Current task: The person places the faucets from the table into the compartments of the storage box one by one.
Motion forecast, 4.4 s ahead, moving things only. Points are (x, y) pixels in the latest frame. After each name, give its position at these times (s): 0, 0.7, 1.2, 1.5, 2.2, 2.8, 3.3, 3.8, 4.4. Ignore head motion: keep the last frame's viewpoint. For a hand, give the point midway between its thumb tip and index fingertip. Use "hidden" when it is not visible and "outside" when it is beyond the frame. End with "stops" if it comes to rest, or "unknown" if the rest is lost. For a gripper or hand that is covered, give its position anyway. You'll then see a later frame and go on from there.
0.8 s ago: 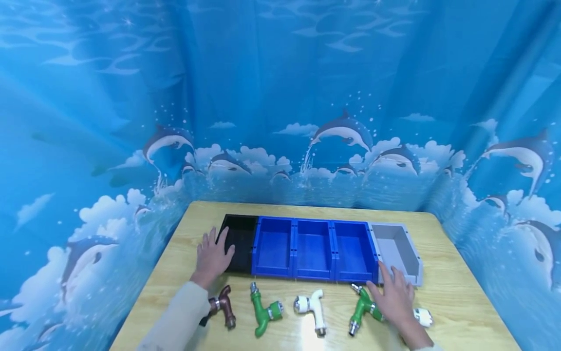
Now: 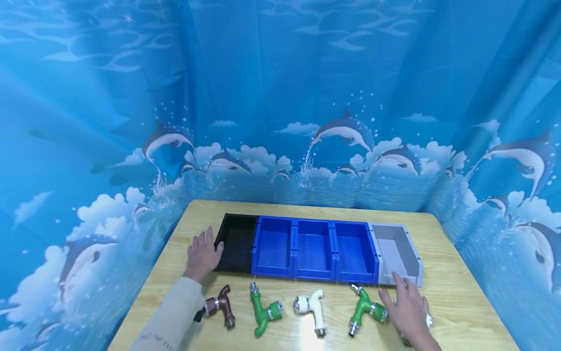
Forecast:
white plastic faucet: (424, 319) (424, 319) (424, 319) (424, 319) (424, 319) (424, 319) (424, 319) (399, 305) (401, 306)
right hand: (387, 281) (391, 294) (389, 300) (387, 302) (387, 303) (385, 306) (391, 317) (395, 319) (396, 328)

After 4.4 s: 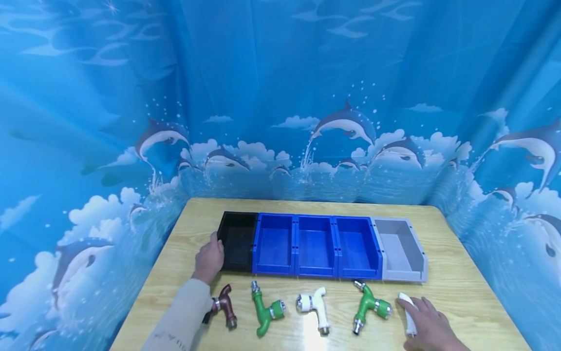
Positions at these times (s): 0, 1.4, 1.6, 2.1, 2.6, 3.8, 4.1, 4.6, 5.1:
white plastic faucet: (411, 315) (411, 311) (412, 310) (417, 308) (414, 307) (410, 297) (412, 287) (406, 280) (405, 275)
right hand: (400, 326) (403, 318) (404, 317) (408, 314) (406, 313) (402, 301) (403, 293) (399, 287) (398, 281)

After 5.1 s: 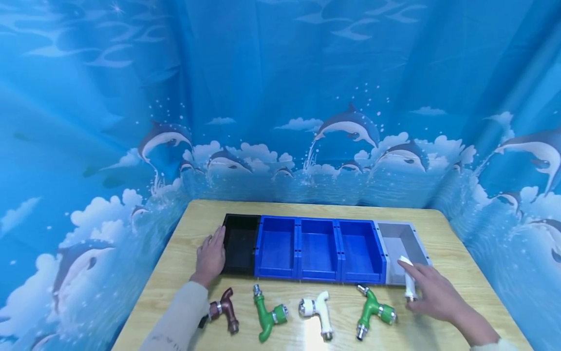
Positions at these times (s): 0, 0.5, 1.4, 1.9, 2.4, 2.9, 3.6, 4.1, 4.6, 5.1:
white plastic faucet: (410, 279) (410, 275) (408, 270) (407, 269) (404, 265) (402, 261) (401, 259) (399, 257) stops
right hand: (402, 285) (402, 281) (400, 277) (400, 275) (398, 271) (395, 268) (394, 264) (392, 263) stops

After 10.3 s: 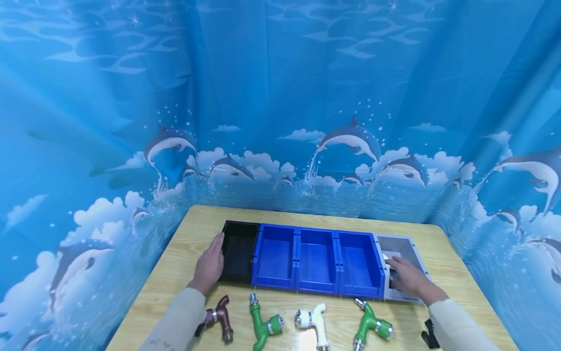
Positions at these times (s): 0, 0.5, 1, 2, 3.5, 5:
left hand: (221, 242) (221, 243) (221, 243) (221, 243) (226, 244) (237, 257)
right hand: (387, 273) (389, 271) (386, 278) (381, 294) (353, 328) (353, 329)

